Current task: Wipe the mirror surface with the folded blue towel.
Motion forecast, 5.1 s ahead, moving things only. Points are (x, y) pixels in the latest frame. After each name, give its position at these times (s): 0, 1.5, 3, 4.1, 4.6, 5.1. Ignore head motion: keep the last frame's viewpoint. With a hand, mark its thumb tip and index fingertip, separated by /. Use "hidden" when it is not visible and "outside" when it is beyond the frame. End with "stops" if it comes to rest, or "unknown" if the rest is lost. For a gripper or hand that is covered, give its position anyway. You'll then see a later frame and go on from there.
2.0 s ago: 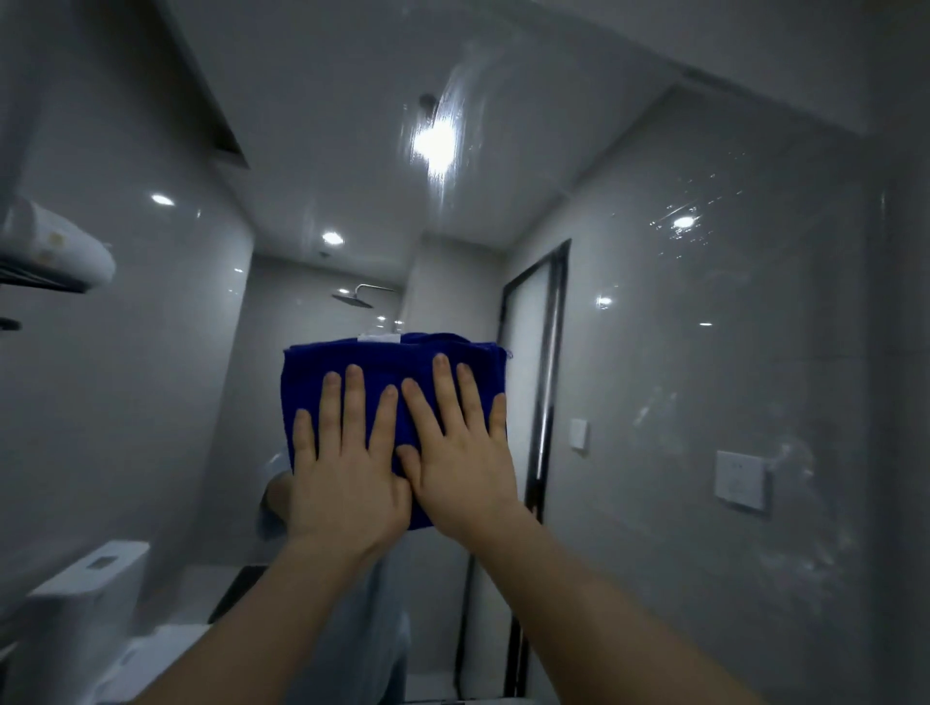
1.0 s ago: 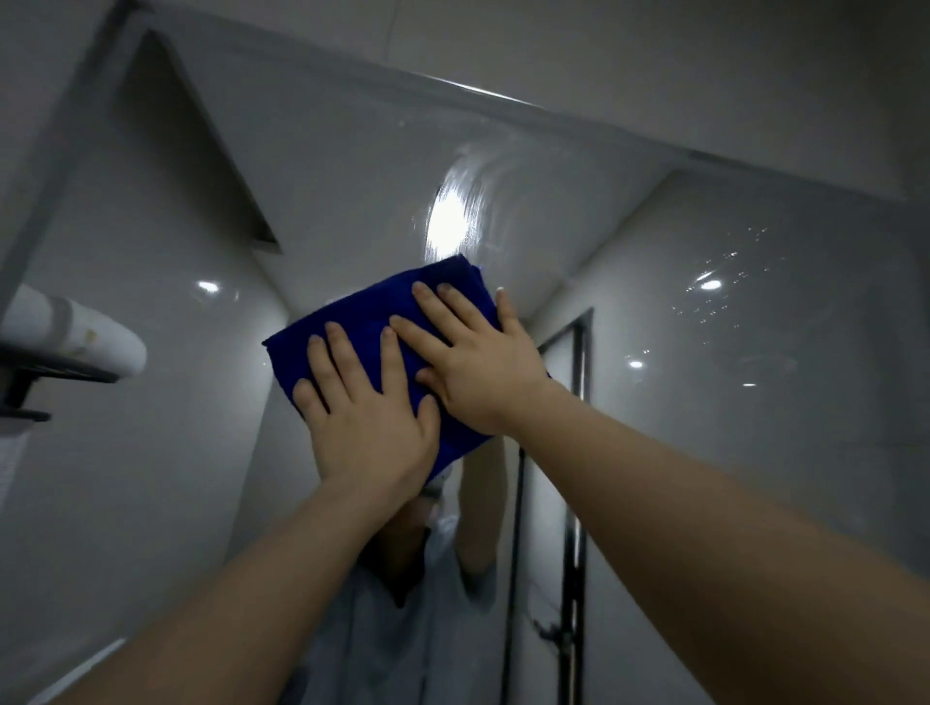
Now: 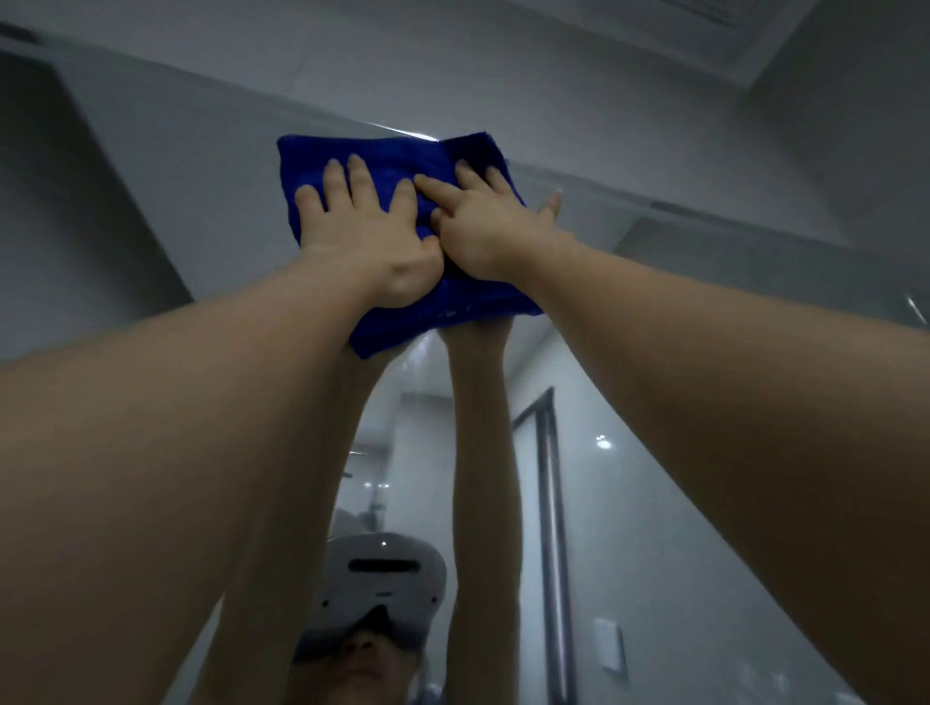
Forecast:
blue towel: (410, 233) (713, 324) outside (634, 482) (484, 535) outside
left hand: (427, 224)/(400, 164) (749, 321)/(721, 261) outside (645, 509)/(642, 405) (486, 583)/(474, 446) outside
right hand: (429, 208)/(415, 166) (748, 303)/(728, 264) outside (637, 501)/(667, 427) (508, 550)/(519, 449) outside/(503, 692)

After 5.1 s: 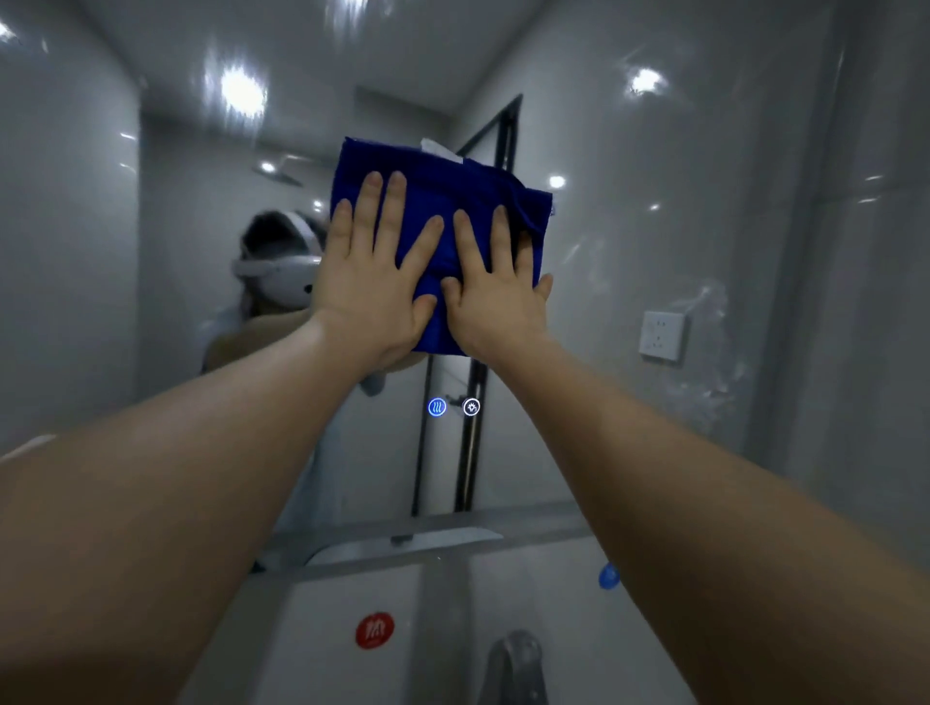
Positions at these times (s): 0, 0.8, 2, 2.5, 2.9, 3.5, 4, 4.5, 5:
blue towel: (436, 250) (457, 508) (575, 370) (594, 206) (613, 115) (718, 177) (759, 263) (734, 363) (706, 367)
left hand: (439, 283)/(435, 197) (439, 584)/(443, 496) (567, 390)/(580, 330) (599, 225)/(600, 149) (622, 130)/(624, 49) (734, 185)/(743, 120) (774, 276)/(787, 226) (743, 374)/(764, 336) (715, 377)/(736, 342)
right hand: (448, 271)/(463, 205) (470, 555)/(480, 484) (579, 376)/(589, 321) (604, 208)/(615, 151) (631, 110)/(643, 51) (736, 180)/(749, 132) (764, 281)/(786, 243) (726, 383)/(752, 355) (695, 373)/(723, 359)

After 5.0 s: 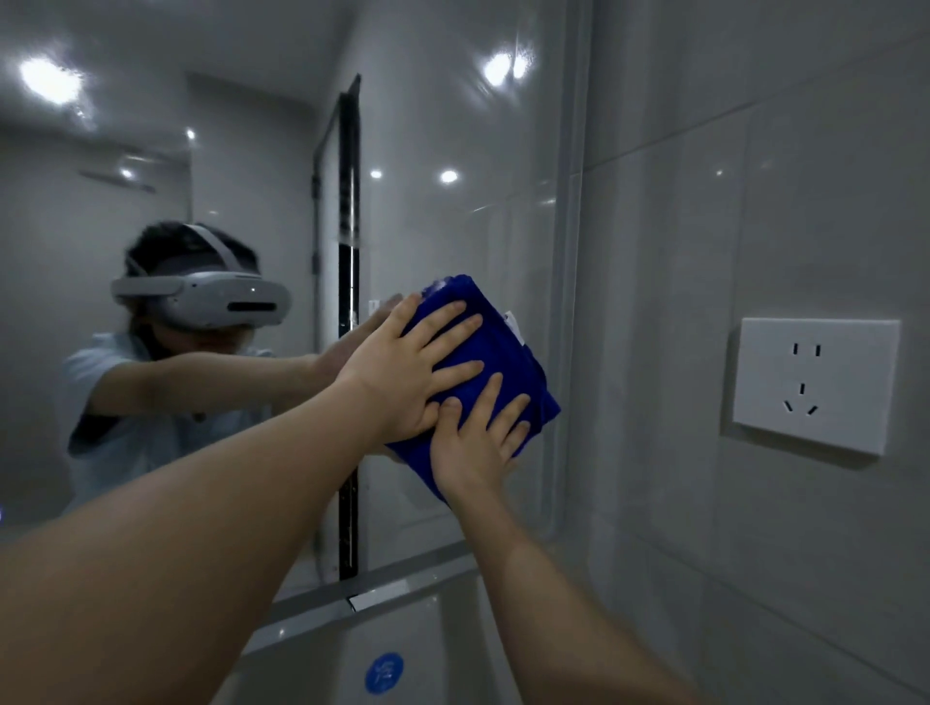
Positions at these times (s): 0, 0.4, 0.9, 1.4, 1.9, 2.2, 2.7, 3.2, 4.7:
blue towel: (465, 385) (399, 340) (338, 349) (341, 467) (407, 562) (463, 557) (487, 472) (395, 278) (220, 261)
left hand: (464, 401)/(494, 349) (387, 361)/(425, 299) (325, 389)/(348, 301) (332, 515)/(332, 426) (389, 653)/(396, 549) (462, 589)/(489, 535) (473, 483)/(511, 430) (387, 313)/(402, 222) (138, 218)/(134, 132)
right hand: (454, 394)/(498, 371) (381, 352)/(439, 322) (323, 379)/(376, 321) (340, 498)/(367, 426) (410, 594)/(436, 532) (465, 580)/(501, 533) (479, 476)/(504, 428) (395, 297)/(415, 235) (287, 245)/(298, 161)

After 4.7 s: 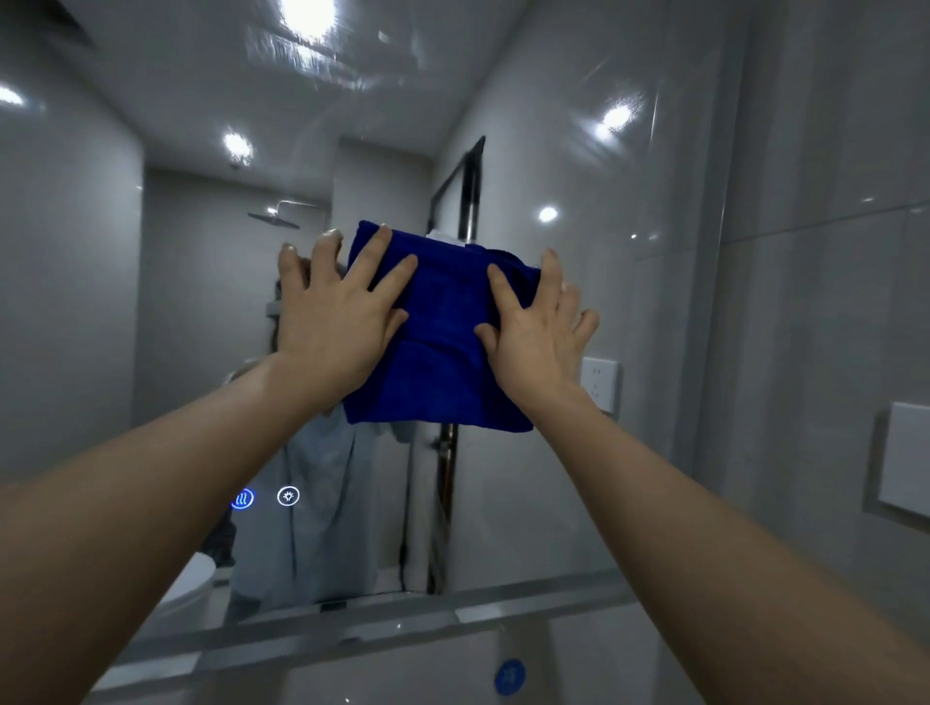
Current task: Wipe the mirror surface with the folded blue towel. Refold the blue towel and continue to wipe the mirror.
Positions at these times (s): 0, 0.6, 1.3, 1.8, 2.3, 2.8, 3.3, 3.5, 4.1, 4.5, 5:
blue towel: (442, 330) (438, 335) (440, 342) (444, 348) (409, 663) outside outside outside outside outside outside
left hand: (403, 303)/(404, 245) (379, 273)/(369, 221) (385, 271)/(390, 259) (394, 260)/(395, 253) (352, 364)/(353, 352) (244, 418)/(225, 403) outside outside outside outside (317, 704)/(359, 676)
right hand: (484, 318)/(499, 257) (480, 318)/(514, 252) (496, 313)/(506, 257) (507, 311)/(484, 285) (482, 400)/(465, 400) (433, 437)/(435, 465) (361, 442)/(331, 481) (420, 446)/(406, 478) (519, 506)/(499, 508) (610, 570)/(600, 591) outside

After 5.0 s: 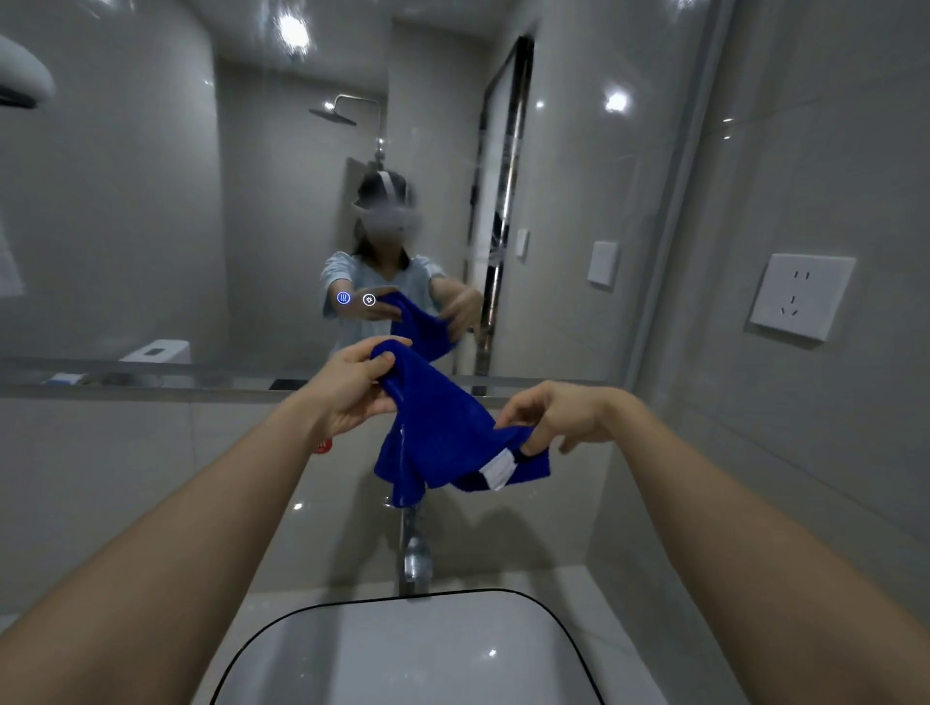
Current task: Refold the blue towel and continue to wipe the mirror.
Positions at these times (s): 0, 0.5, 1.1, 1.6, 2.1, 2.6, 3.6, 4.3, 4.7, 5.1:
blue towel: (443, 429) (377, 455) (288, 573) (141, 693) outside outside outside outside outside (55, 684)
left hand: (392, 356)/(410, 345) (350, 369)/(370, 366) (243, 512)/(266, 497) (37, 644)/(62, 620) outside outside outside outside outside outside/(17, 625)
right hand: (529, 453)/(498, 439) (407, 444)/(417, 400) (339, 538)/(332, 516) (220, 646)/(225, 635) (107, 633)/(97, 628) (7, 676)/(68, 604) outside (77, 552)/(64, 543) (124, 582)/(134, 557) (193, 585)/(142, 590)

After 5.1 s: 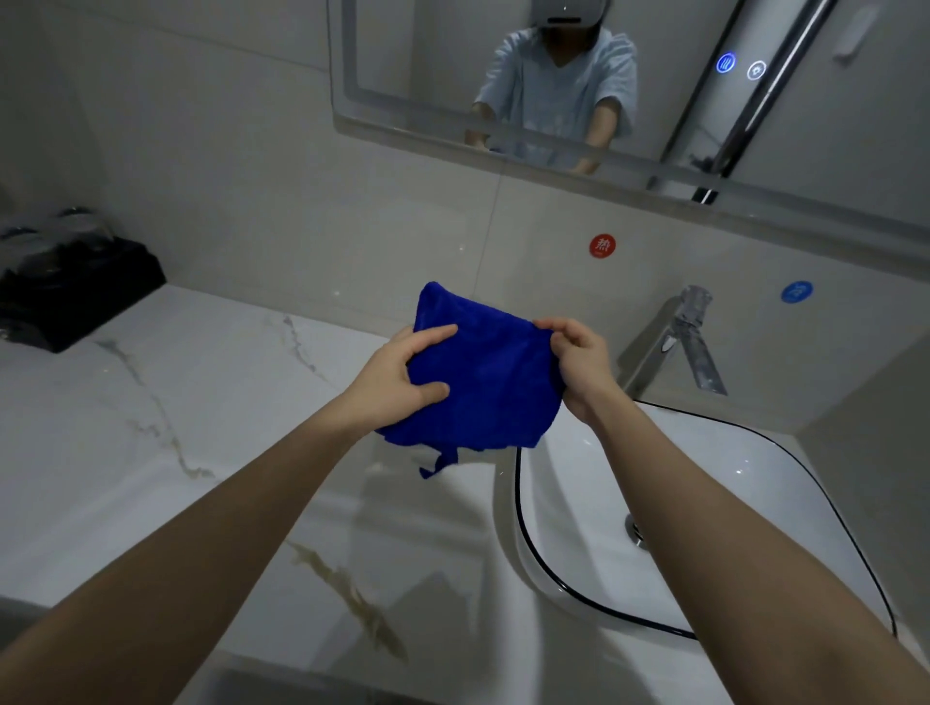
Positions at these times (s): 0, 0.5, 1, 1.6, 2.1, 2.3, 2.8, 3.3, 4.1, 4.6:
blue towel: (477, 374) (504, 316) (514, 316) (474, 314) (491, 288) (533, 228) (616, 43) outside outside outside
left hand: (446, 380)/(458, 324) (489, 323)/(530, 247) (496, 304)/(524, 222) (456, 291)/(481, 217) (456, 287)/(462, 201) (491, 230)/(499, 133) (571, 50)/outside outside outside outside
right hand: (556, 336)/(529, 327) (553, 346)/(605, 319) (571, 362)/(581, 365) (483, 355)/(510, 295) (515, 310)/(538, 229) (553, 253)/(586, 165) (630, 79)/outside outside outside outside

